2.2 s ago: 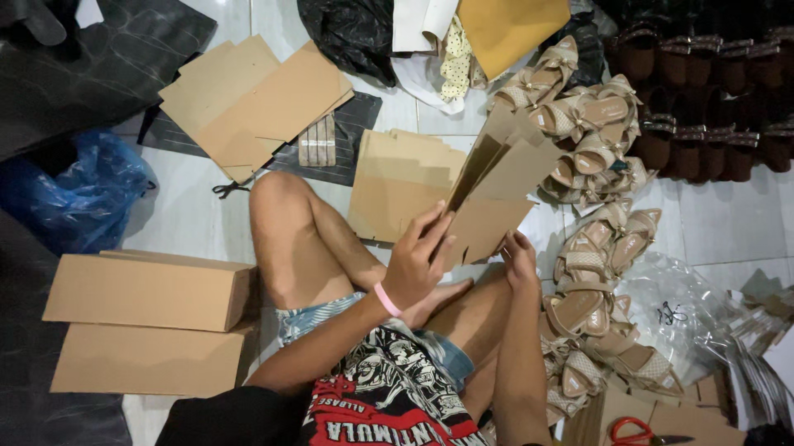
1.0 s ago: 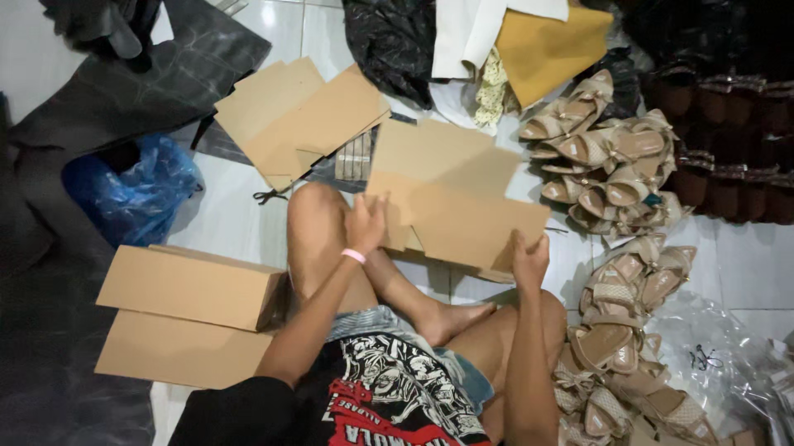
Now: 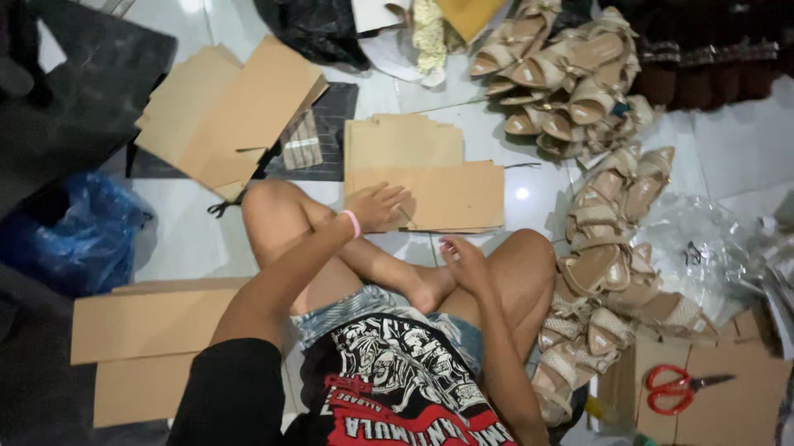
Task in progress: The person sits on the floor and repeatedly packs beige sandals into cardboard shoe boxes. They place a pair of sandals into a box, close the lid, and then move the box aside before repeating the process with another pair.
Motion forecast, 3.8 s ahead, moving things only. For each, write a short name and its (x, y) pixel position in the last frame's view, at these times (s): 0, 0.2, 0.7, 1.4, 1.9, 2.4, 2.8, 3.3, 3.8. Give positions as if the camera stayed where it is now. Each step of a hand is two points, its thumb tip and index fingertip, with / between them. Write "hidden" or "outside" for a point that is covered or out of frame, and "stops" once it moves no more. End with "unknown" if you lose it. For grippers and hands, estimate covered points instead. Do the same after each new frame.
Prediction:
brown cardboard shoe box: (422, 180) (447, 175) (440, 198) (451, 200) (453, 201) (436, 194) stops
beige woven sandal: hidden hidden hidden hidden (641, 281) (641, 281) (641, 281) (641, 281) (674, 310)
beige woven sandal: (664, 310) (664, 310) (664, 310) (664, 310) (664, 310) (664, 310) (664, 310) (678, 307) (771, 343)
left hand: (399, 215)/(412, 199) (397, 220)/(415, 211) (380, 196)/(370, 165) (398, 201)/(394, 170) (407, 200)/(399, 186) (381, 138)/(385, 141) (325, 179)/(324, 173) (337, 200)/(338, 194) (334, 208)/(334, 203)
right hand: (440, 245)/(440, 236) (444, 245)/(459, 218) (440, 207)/(454, 208) (461, 221)/(464, 211) (461, 202)/(484, 178) (468, 232)/(462, 197) (631, 298)/(656, 348) (628, 288)/(650, 305) (703, 319)/(732, 335)

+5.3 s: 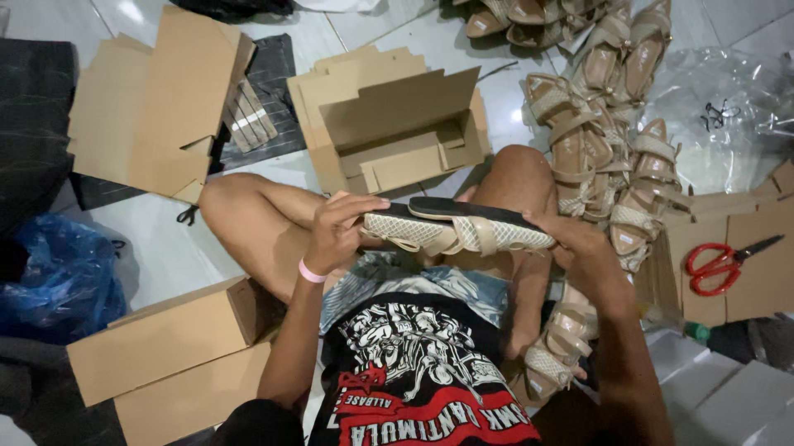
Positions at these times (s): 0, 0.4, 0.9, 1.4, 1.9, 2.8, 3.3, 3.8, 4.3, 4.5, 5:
beige woven sandal: (416, 229) (399, 223) (399, 226) (390, 231) (383, 182) (380, 170) (381, 172) (361, 194) (396, 170) (394, 163) (378, 145)
beige woven sandal: (484, 227) (495, 214) (501, 215) (498, 220) (485, 213) (472, 222) (480, 228) (478, 216) (540, 195) (552, 198) (514, 217)
left hand: (364, 221)/(384, 203) (332, 229)/(361, 199) (340, 226)/(363, 199) (330, 233)/(356, 201) (366, 191)/(344, 147) (352, 165)/(335, 143) (351, 169)/(341, 143) (300, 181)/(355, 136) (337, 169)/(347, 152) (338, 164)/(347, 148) (393, 193)/(391, 173)
right hand: (550, 247)/(534, 219) (567, 211)/(557, 193) (568, 207)/(569, 198) (568, 216)/(577, 208) (519, 195)/(499, 208) (524, 195)/(490, 227) (526, 199)/(493, 228) (519, 217)/(504, 192) (597, 201)/(587, 210) (615, 216)/(603, 226) (567, 238)/(560, 224)

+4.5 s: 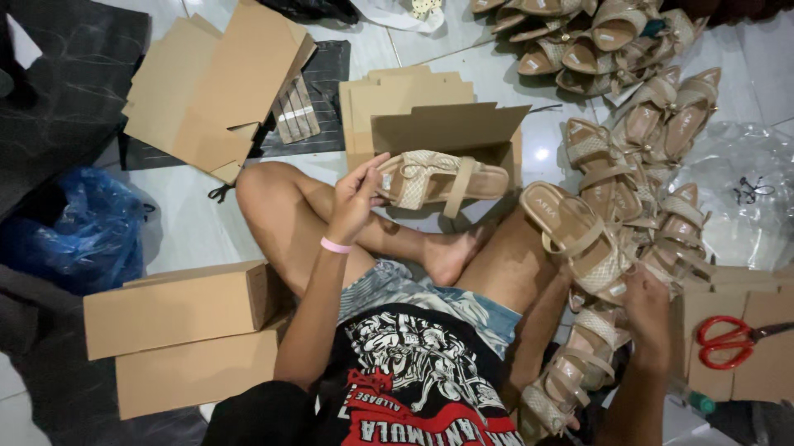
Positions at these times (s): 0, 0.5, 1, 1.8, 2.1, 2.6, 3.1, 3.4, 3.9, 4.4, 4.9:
brown cardboard shoe box: (447, 149) (447, 149) (447, 149) (447, 149) (447, 149) (447, 149) (447, 149) (444, 154) (435, 134) (440, 134) (426, 133)
beige woven sandal: (440, 181) (432, 161) (432, 161) (432, 161) (432, 161) (432, 161) (432, 161) (432, 161) (432, 161) (432, 161) hidden
beige woven sandal: (577, 242) (539, 252) (452, 259) (460, 231) (454, 235) (444, 173) (438, 166) (426, 136) stops
left hand: (374, 170)/(385, 157) (421, 208)/(423, 188) (469, 306)/(464, 279) (414, 243)/(402, 211) (412, 220)/(425, 228) (405, 196)/(412, 169) (391, 184)/(398, 169) (388, 198)/(379, 173) (376, 164)/(376, 134) (391, 177)/(377, 134) (399, 168)/(376, 133)
right hand: (633, 270)/(619, 279) (582, 284)/(577, 268) (503, 294)/(501, 281) (531, 258)/(522, 250) (527, 255)/(521, 240) (511, 190)/(498, 171) (488, 184)/(482, 174) (503, 179)/(507, 164) (504, 180)/(507, 143) (485, 186)/(503, 144) (450, 126)/(478, 81)

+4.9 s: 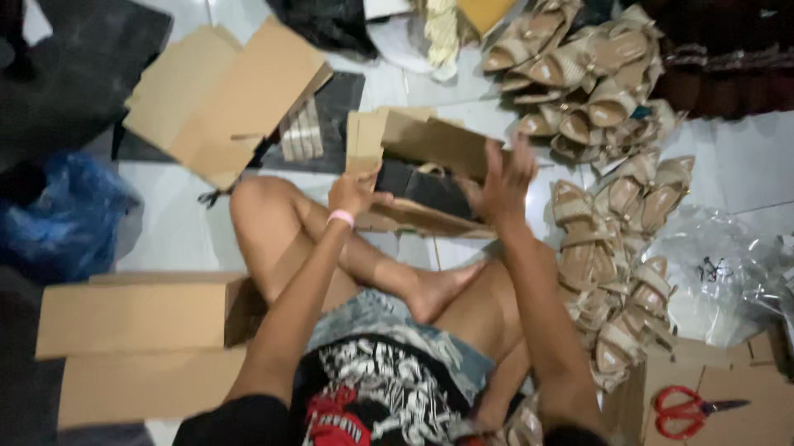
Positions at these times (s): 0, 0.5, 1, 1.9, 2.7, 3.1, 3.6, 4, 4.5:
brown cardboard shoe box: (428, 176) (428, 193) (433, 190) (401, 180) (138, 314) (116, 325) stops
brown cardboard shoe box: hidden hidden hidden hidden (420, 186) (427, 183) (441, 195) (439, 202) (428, 202)
left hand: (395, 201)/(377, 164) (389, 197)/(368, 153) (411, 208)/(417, 200) (405, 229)/(366, 205) (127, 349)/(67, 381) (408, 217)/(415, 203) (394, 208)/(376, 173) (392, 214)/(406, 183) (401, 207)/(406, 180)
right hand: (450, 170)/(483, 135) (426, 188)/(417, 162) (451, 220)/(441, 193) (408, 227)/(430, 152) (416, 249)/(411, 231) (416, 279)/(414, 262) (459, 234)/(472, 217) (441, 204)/(466, 196) (474, 232)/(477, 218)

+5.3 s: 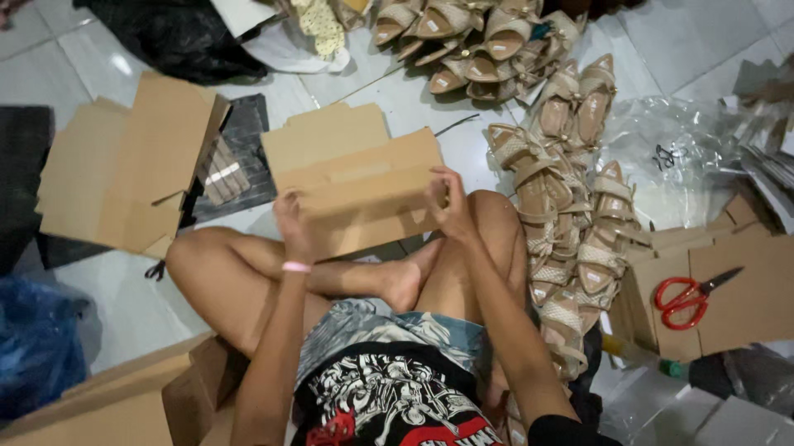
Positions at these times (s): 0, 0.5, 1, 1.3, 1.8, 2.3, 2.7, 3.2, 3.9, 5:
brown cardboard shoe box: (366, 204) (353, 180) (360, 177) stops
beige woven sandal: hidden (568, 325) (568, 325) (568, 325) (562, 329) (412, 292) (423, 272) (429, 264) (374, 266) (337, 284)
beige woven sandal: hidden (571, 382) (571, 382) (571, 382) (546, 395) (467, 289) (488, 305) (490, 291) (453, 246) (442, 262)
left hand: (294, 194)/(285, 177) (297, 145)/(292, 148) (440, 313)/(440, 304) (466, 322)/(469, 316) (460, 319)/(461, 312) (357, 287)/(383, 267) (364, 278)/(384, 257) (375, 258)/(388, 242) (313, 255)/(343, 232) (276, 288)/(291, 264)
right hand: (423, 189)/(432, 174) (406, 226)/(410, 188) (510, 328)/(517, 326) (557, 376)/(583, 379) (541, 368)/(560, 368) (460, 332)/(468, 277) (514, 337)/(520, 290) (484, 346)/(500, 313) (510, 252)/(512, 238) (512, 278)/(499, 240)

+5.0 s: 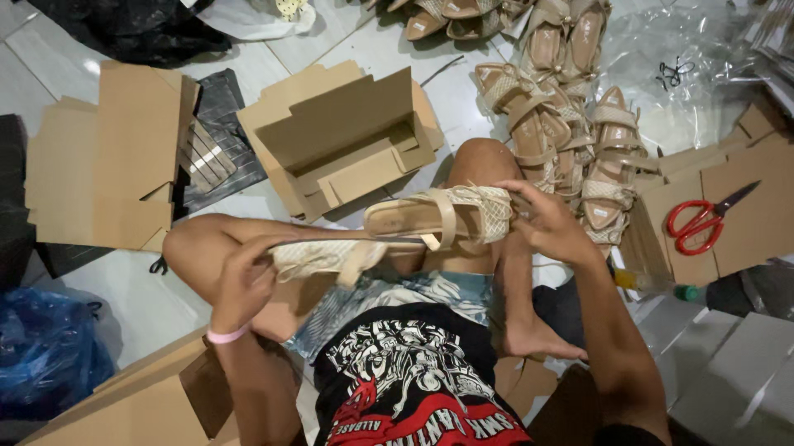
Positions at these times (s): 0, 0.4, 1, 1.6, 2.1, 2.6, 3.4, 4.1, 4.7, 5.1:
beige woven sandal: (337, 254) (334, 274) (344, 253) (330, 255) (330, 255) (330, 255) (330, 255) (334, 253) (352, 270) (360, 243)
beige woven sandal: (440, 218) (446, 222) (452, 237) (459, 259) (460, 260) (465, 262) (465, 257) (456, 261) (452, 260) (475, 236)
left hand: (277, 266)/(287, 240) (281, 283)/(292, 260) (296, 251)/(298, 222) (453, 260)/(442, 240) (455, 264)/(437, 249) (449, 257)/(445, 247) (444, 249)/(443, 246) (296, 231)/(285, 221) (307, 279)/(307, 261) (315, 259)/(314, 240)
right hand: (514, 223)/(496, 186) (517, 220)/(500, 193) (516, 237)/(497, 208) (485, 262)/(491, 249) (480, 257)/(493, 262) (473, 272)/(486, 267) (470, 265)/(480, 264) (507, 252)/(500, 242) (506, 250)/(499, 238) (517, 231)/(513, 217)

